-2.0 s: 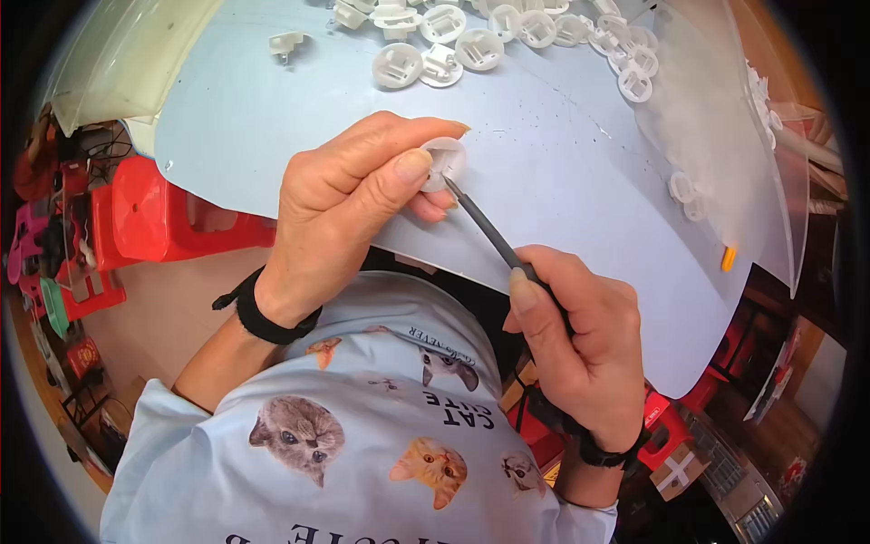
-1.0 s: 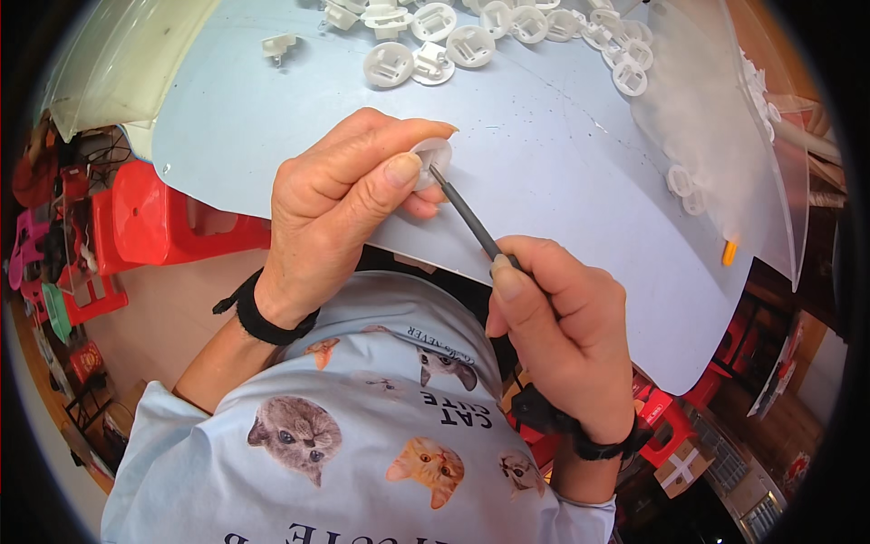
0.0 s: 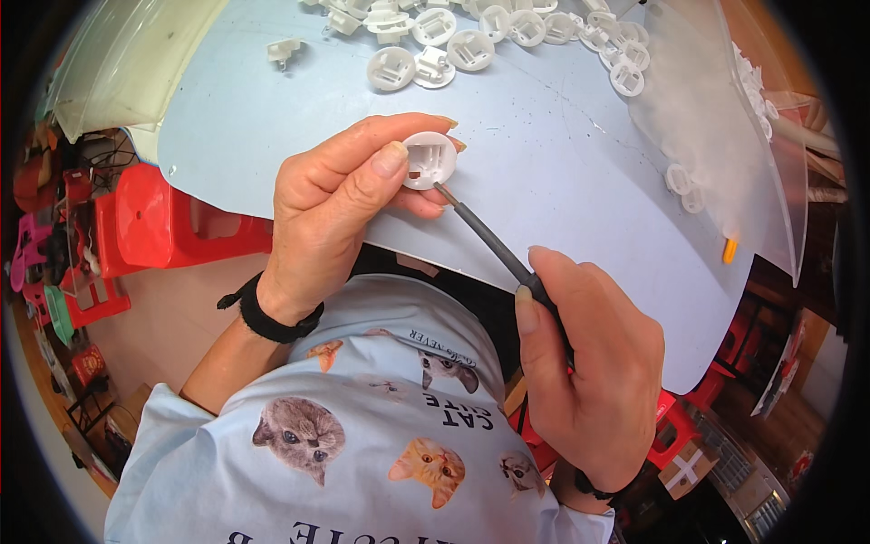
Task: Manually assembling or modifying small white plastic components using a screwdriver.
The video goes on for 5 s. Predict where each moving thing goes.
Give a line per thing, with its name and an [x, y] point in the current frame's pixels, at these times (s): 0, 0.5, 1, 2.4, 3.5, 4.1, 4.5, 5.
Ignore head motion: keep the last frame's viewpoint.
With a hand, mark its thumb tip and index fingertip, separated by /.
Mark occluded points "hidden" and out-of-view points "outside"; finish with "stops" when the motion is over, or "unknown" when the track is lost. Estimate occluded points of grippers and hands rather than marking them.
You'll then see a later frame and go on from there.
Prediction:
dark gray screwdriver: [508, 260] [498, 240] [493, 239] [501, 236] [485, 131] [492, 129] [503, 156] [514, 249]
right hand: [542, 305]/[544, 270] [540, 294]/[541, 248] [535, 297]/[533, 242] [526, 292]/[529, 253] [459, 178]/[477, 188] [466, 176]/[482, 183] [485, 198]/[502, 190] [526, 287]/[541, 265]

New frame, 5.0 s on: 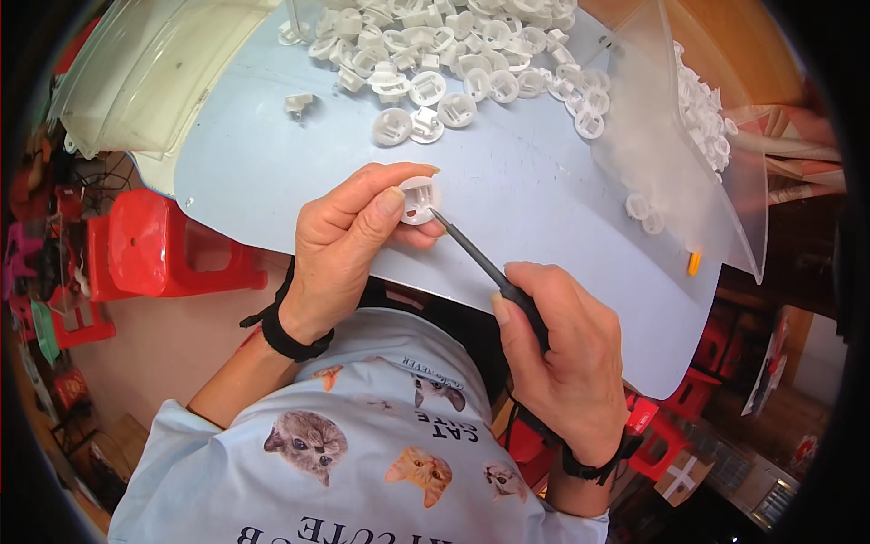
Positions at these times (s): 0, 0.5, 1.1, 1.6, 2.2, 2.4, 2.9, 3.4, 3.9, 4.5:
dark gray screwdriver: [495, 275] [486, 269] [462, 261] [482, 270] [440, 175] [493, 184] [598, 74] [536, 71] [526, 159] [506, 188]
round white plastic component: [419, 200] [417, 204] [409, 203] [411, 202] [416, 206] [458, 212] hidden hidden hidden hidden
round white plastic component: [503, 87] [503, 87] [503, 87] [503, 87] [503, 87] [503, 87] [503, 87] [511, 110] [443, 201] [435, 215]
left hand: [394, 191]/[425, 170] [393, 193]/[423, 175] [387, 188]/[415, 167] [387, 188]/[414, 167] [390, 189]/[421, 173] [389, 200]/[419, 177] [413, 210]/[441, 193] [417, 206]/[443, 186] [418, 209]/[443, 176] [410, 193]/[440, 196]
right hand: [506, 305]/[516, 286] [497, 302]/[511, 291] [492, 315]/[498, 300] [492, 304]/[513, 294] [443, 215]/[467, 221] [499, 221]/[520, 220] [590, 95]/[604, 112] [530, 103]/[545, 121] [472, 192]/[469, 211] [457, 230]/[460, 241]

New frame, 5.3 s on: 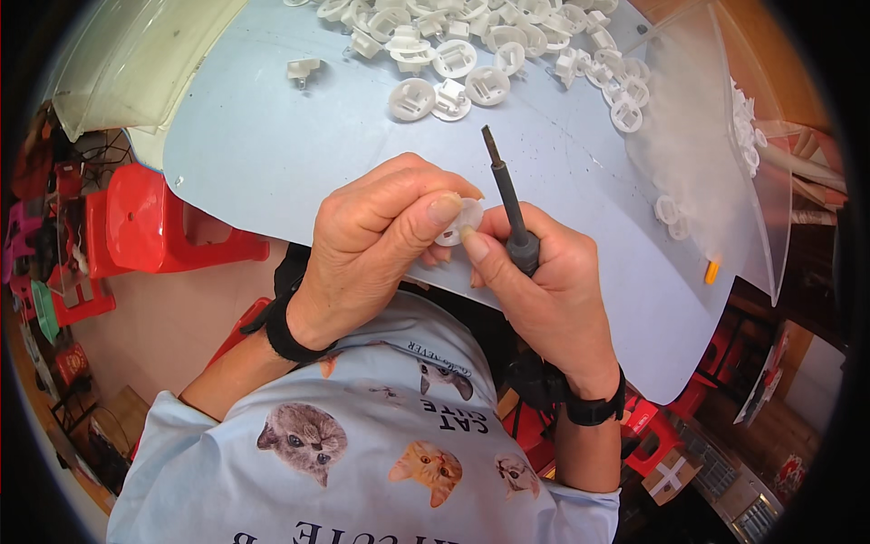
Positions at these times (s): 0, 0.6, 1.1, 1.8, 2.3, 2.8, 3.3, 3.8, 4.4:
dark gray screwdriver: [511, 207] [495, 208] [518, 198] [491, 205] [438, 251] [534, 213] [497, 236] [555, 199] [544, 193]
round white plastic component: [458, 222] [452, 223] [472, 205] [458, 206] [453, 215] [472, 212] [464, 215] [483, 212] [486, 212]
left hand: [450, 199]/[466, 210] [441, 190]/[464, 200] [452, 217]/[470, 182] [455, 202]/[472, 185] [444, 213]/[479, 215] [437, 216]/[480, 197] [464, 215]/[480, 211] [460, 212]/[487, 195] [465, 207]/[492, 188]
right hand: [470, 241]/[472, 238] [469, 242]/[477, 241] [488, 240]/[496, 232] [480, 240]/[493, 237] [460, 250]/[480, 255] [492, 241]/[500, 231] [489, 248]/[494, 237] [499, 229]/[503, 237] [502, 226]/[501, 236]

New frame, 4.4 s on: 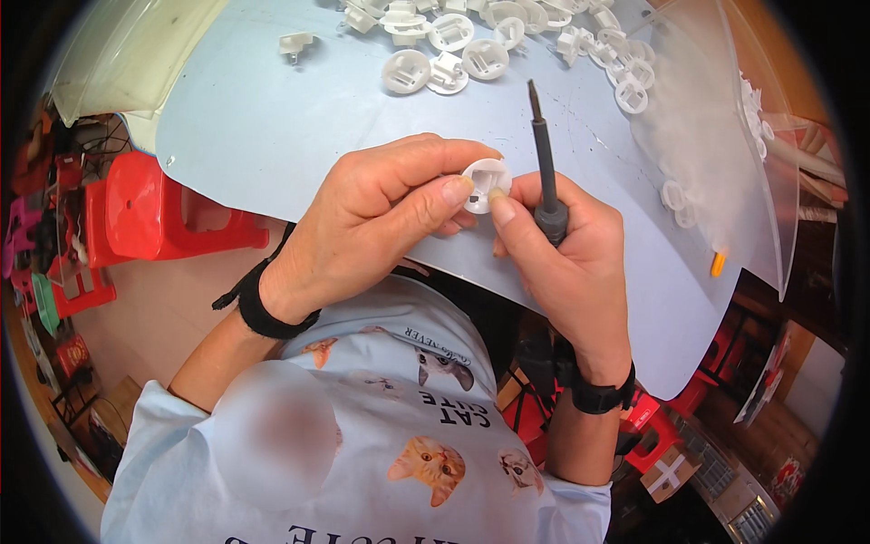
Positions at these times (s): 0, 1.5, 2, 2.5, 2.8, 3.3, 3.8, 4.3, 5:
dark gray screwdriver: [546, 170] [531, 243] [513, 233] [502, 229] [502, 231] [544, 246] [516, 236] [506, 230] [492, 224]
round white plastic component: [485, 186] [469, 163] [460, 160] [455, 168] [454, 168] [450, 166] [457, 174] [456, 176] [459, 182]
left hand: [462, 181]/[491, 164] [454, 165]/[473, 141] [444, 160]/[466, 136] [441, 169]/[464, 144] [441, 169]/[464, 144] [426, 156]/[459, 142] [436, 165]/[469, 149] [436, 165]/[466, 153] [442, 176]/[468, 160]
right hand: [502, 204]/[502, 215] [535, 276]/[550, 260] [531, 281]/[538, 239] [526, 287]/[527, 246] [521, 292]/[523, 249] [577, 301]/[580, 256] [571, 312]/[556, 255] [568, 316]/[545, 254] [552, 312]/[521, 250]

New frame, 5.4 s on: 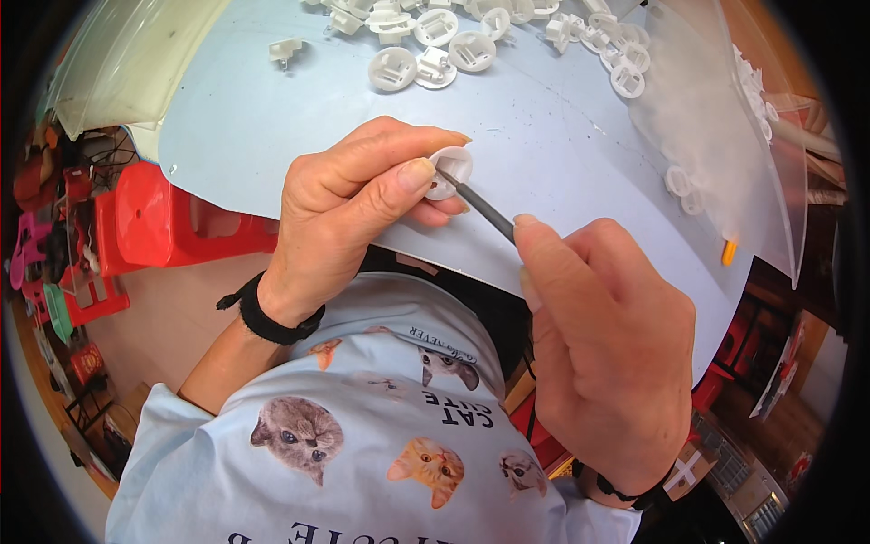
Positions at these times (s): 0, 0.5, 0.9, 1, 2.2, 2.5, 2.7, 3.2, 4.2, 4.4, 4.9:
dark gray screwdriver: [498, 220] [568, 181] [488, 135] [492, 135] [496, 251] [553, 249] [513, 163] hidden [421, 198] [389, 262] [530, 144]
round white plastic component: [447, 173] [438, 162] [439, 160] [442, 161] [440, 163] [432, 151] [434, 151] hidden hidden hidden hidden
round white plastic component: [560, 34] [560, 34] [560, 34] [560, 34] [560, 34] [560, 34] [560, 34] [560, 34] [451, 146] [445, 161] [436, 156]
left hand: [426, 168]/[459, 147] [407, 148]/[444, 129] [401, 144]/[441, 128] [404, 145]/[442, 127] [409, 158]/[437, 125] [402, 147]/[433, 119] [399, 141]/[431, 117] [406, 169]/[445, 144] [405, 139]/[456, 144] [397, 136]/[453, 150] [385, 124]/[447, 138]
right hand: [564, 301]/[534, 240] [536, 229]/[550, 231] [468, 186]/[478, 194] [473, 188]/[479, 197] [503, 295]/[533, 304] [540, 294]/[567, 289] [486, 211]/[515, 217] [809, 163]/[805, 175] [487, 158]/[486, 127] [455, 217]/[440, 192] [469, 179]/[478, 195]

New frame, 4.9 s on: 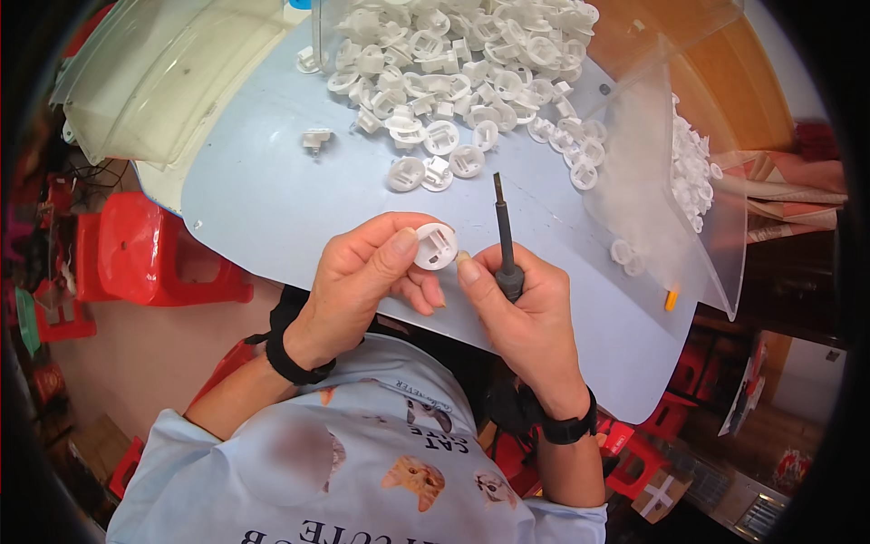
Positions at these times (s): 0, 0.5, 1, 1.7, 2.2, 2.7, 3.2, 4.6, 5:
dark gray screwdriver: [506, 242] [504, 242] [479, 252] [469, 256] [484, 251] [466, 265] [465, 272] [448, 294] [506, 257]
round white plastic component: [434, 246] [433, 262] [436, 266] [437, 265] [446, 256] [440, 262] [441, 266] [448, 264] [461, 264]
left hand: [404, 226]/[443, 233] [409, 236]/[443, 245] [421, 247]/[447, 251] [423, 244]/[446, 244] [437, 277]/[453, 236] [432, 266]/[458, 241] [434, 266]/[456, 244] [447, 263]/[463, 258] [444, 271]/[465, 246]
right hand: [461, 268]/[466, 279] [455, 271]/[458, 281] [448, 278]/[453, 278] [450, 283]/[456, 280] [460, 282]/[469, 275] [463, 290]/[472, 281] [462, 291]/[469, 284] [459, 296]/[474, 291] [474, 283]/[483, 285]

